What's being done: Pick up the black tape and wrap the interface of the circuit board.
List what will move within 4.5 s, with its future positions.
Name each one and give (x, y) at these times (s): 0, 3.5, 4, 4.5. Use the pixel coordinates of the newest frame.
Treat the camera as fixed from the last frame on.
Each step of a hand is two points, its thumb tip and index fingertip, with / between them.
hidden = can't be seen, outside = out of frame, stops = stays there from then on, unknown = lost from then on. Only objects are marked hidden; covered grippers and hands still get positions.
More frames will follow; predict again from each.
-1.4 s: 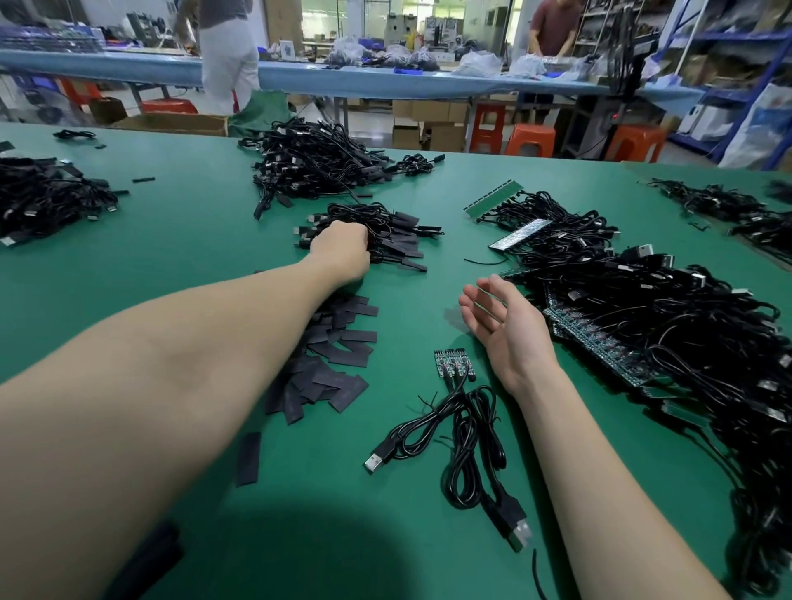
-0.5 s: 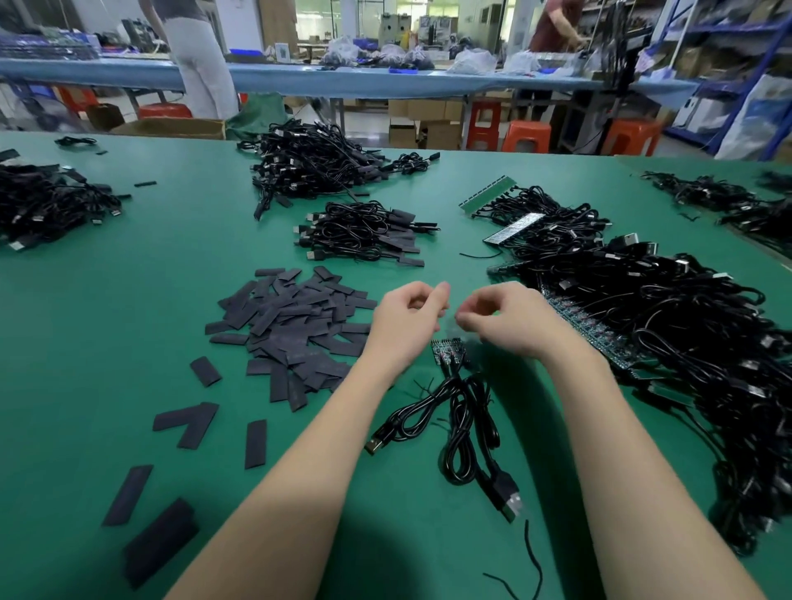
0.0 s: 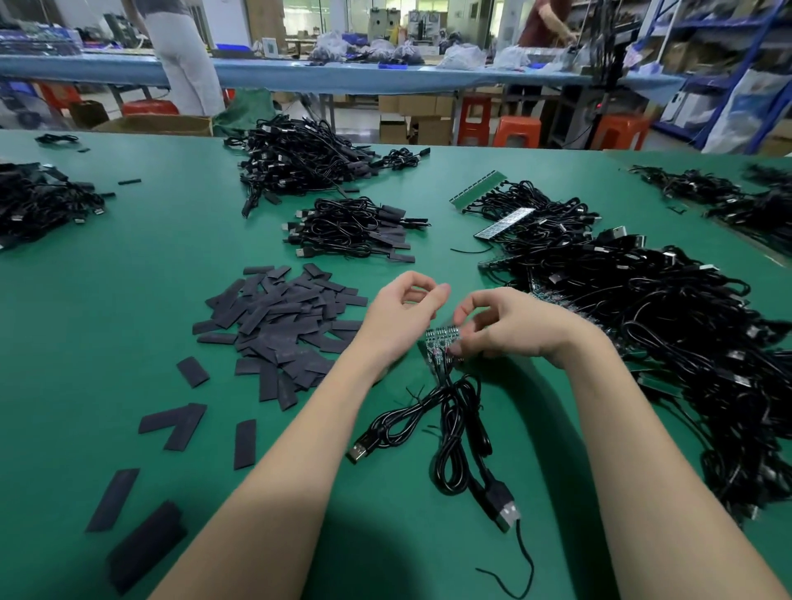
black USB cable with circuit board: (403, 414) hidden hidden (416, 377)
black USB cable with circuit board: (473, 418) hidden hidden (466, 388)
black USB cable with circuit board: (449, 449) hidden hidden (439, 410)
flat black tape sleeve: hidden hidden (303, 287) (328, 270)
right hand: (449, 353)/(456, 330) (267, 319)/(272, 298) (306, 295)/(292, 289) (342, 266)/(340, 271)

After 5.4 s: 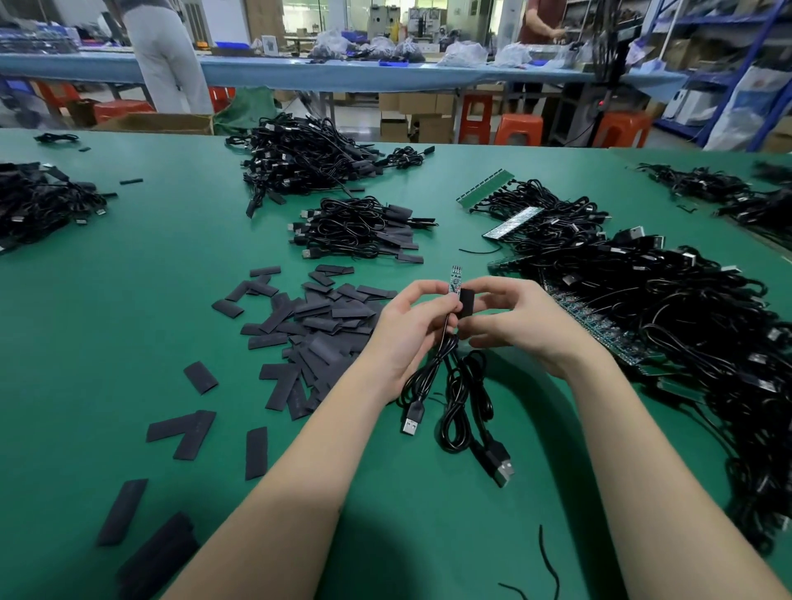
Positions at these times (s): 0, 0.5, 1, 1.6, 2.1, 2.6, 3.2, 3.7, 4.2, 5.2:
black USB cable with circuit board: (427, 369) (425, 367) (420, 376) (419, 376) (417, 379) (416, 377) (422, 360) (409, 384) (420, 366) (418, 362)
flat black tape sleeve: (467, 302) (464, 298) (502, 258) (495, 263) (500, 282) (482, 286) (490, 280) (491, 280) (482, 294) (470, 288)
left hand: (455, 304)/(452, 293) (455, 302)/(453, 294) (462, 309)/(466, 305) (462, 308)/(467, 303) (468, 318)/(475, 311) (463, 314)/(451, 305) (463, 314)/(459, 300) (461, 311)/(463, 307) (467, 320)/(460, 310) (465, 312)/(452, 304)
right hand: (460, 329)/(452, 302) (461, 310)/(447, 299) (502, 258)/(493, 257) (498, 268)/(488, 258) (503, 281)/(488, 277) (483, 290)/(468, 282) (492, 284)/(480, 279) (488, 287)/(478, 282) (479, 299)/(469, 294) (476, 280)/(471, 261)

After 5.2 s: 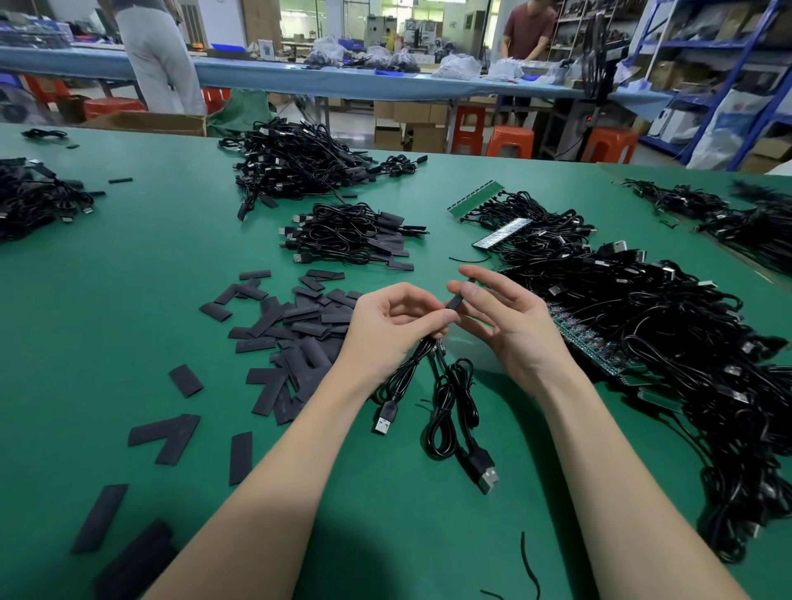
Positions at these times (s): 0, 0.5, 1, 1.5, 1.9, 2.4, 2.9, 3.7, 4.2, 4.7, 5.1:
black USB cable with circuit board: (406, 369) (408, 368) (408, 367) (438, 325) (427, 279) (355, 225) hidden hidden hidden hidden hidden
flat black tape sleeve: (458, 297) (454, 298) (451, 297) (470, 281) (465, 250) hidden hidden hidden hidden hidden hidden
left hand: (453, 320)/(441, 312) (452, 318)/(441, 310) (450, 316)/(439, 310) (455, 333)/(442, 305) (433, 289)/(423, 275) (344, 235)/(347, 230) (353, 263)/(343, 257) (358, 269)/(345, 264) (440, 281)/(432, 288) (435, 281)/(428, 305) (437, 289)/(432, 291)
right hand: (464, 289)/(460, 270) (461, 285)/(460, 268) (460, 285)/(453, 270) (478, 271)/(477, 259) (502, 267)/(491, 270) (478, 277)/(468, 281) (473, 283)/(464, 286) (471, 287)/(457, 290) (461, 291)/(450, 295) (428, 335)/(435, 335) (437, 315)/(441, 299)

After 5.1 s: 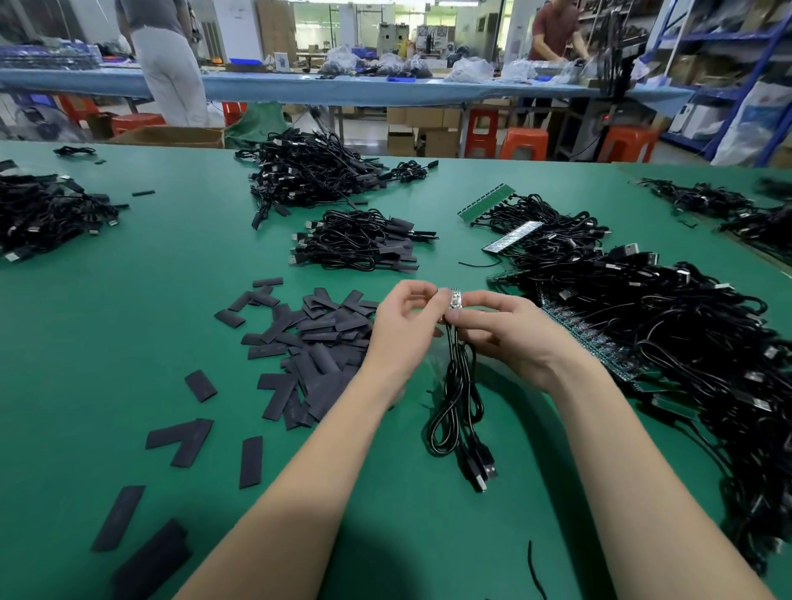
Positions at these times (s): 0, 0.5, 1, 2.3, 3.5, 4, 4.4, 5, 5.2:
black USB cable with circuit board: (468, 390) (467, 387) (461, 390) (478, 376) hidden hidden hidden (469, 379) (469, 379)
black USB cable with circuit board: (445, 414) (444, 417) (444, 420) (460, 418) hidden hidden (424, 427) stops
flat black tape sleeve: hidden hidden hidden hidden hidden (308, 312) (361, 252) (466, 277) (470, 274)
left hand: (444, 294)/(440, 296) (454, 296)/(462, 291) (456, 297)/(469, 298) (467, 301)/(479, 308) unknown
right hand: (444, 320)/(448, 305) (457, 295)/(448, 295) (460, 294)/(464, 301) (474, 280)/(483, 280) (315, 307)/(302, 299) (305, 294)/(304, 300) (367, 227)/(356, 237) (466, 286)/(460, 270) (466, 287)/(456, 274)

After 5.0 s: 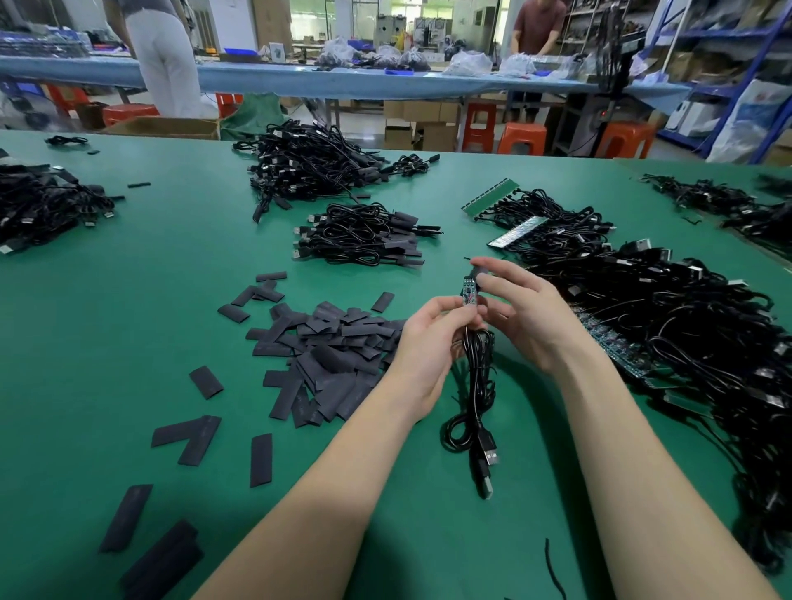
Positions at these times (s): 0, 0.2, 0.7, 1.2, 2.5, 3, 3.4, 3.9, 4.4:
black USB cable with circuit board: (480, 375) (480, 375) (481, 372) (476, 377) (457, 372) (451, 370) (446, 370) (452, 348) (449, 348)
flat black tape sleeve: (476, 272) (481, 268) (494, 271) (501, 266) (499, 291) (481, 295) (473, 298) (499, 281) (499, 281)
right hand: (476, 281)/(470, 265) (478, 282)/(466, 269) (499, 263)/(499, 259) (500, 263)/(499, 259) (497, 298)/(494, 286) (477, 297)/(475, 289) (468, 300)/(468, 291) (495, 287)/(490, 278) (496, 281)/(490, 277)

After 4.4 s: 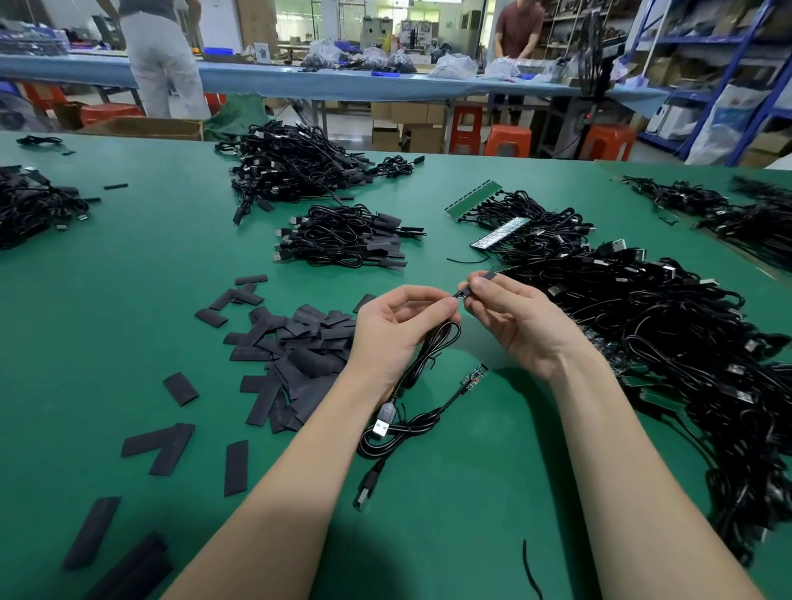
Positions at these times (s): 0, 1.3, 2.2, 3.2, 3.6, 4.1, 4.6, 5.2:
black USB cable with circuit board: (428, 350) (427, 344) (426, 343) (426, 346) (441, 272) (356, 225) hidden hidden
flat black tape sleeve: (478, 282) (457, 278) (450, 283) (458, 282) (476, 245) hidden hidden hidden
left hand: (457, 305)/(451, 300) (447, 303)/(444, 296) (444, 302)/(440, 298) (463, 308)/(447, 297) (434, 285)/(430, 273) (337, 217)/(351, 210) (384, 237)/(379, 224) (455, 321)/(453, 324)
right hand: (475, 283)/(469, 279) (462, 271)/(458, 254) (458, 271)/(456, 253) (464, 271)/(467, 261) (499, 254)/(495, 257) (469, 272)/(459, 282) (462, 281)/(454, 287) (464, 335)/(467, 341)

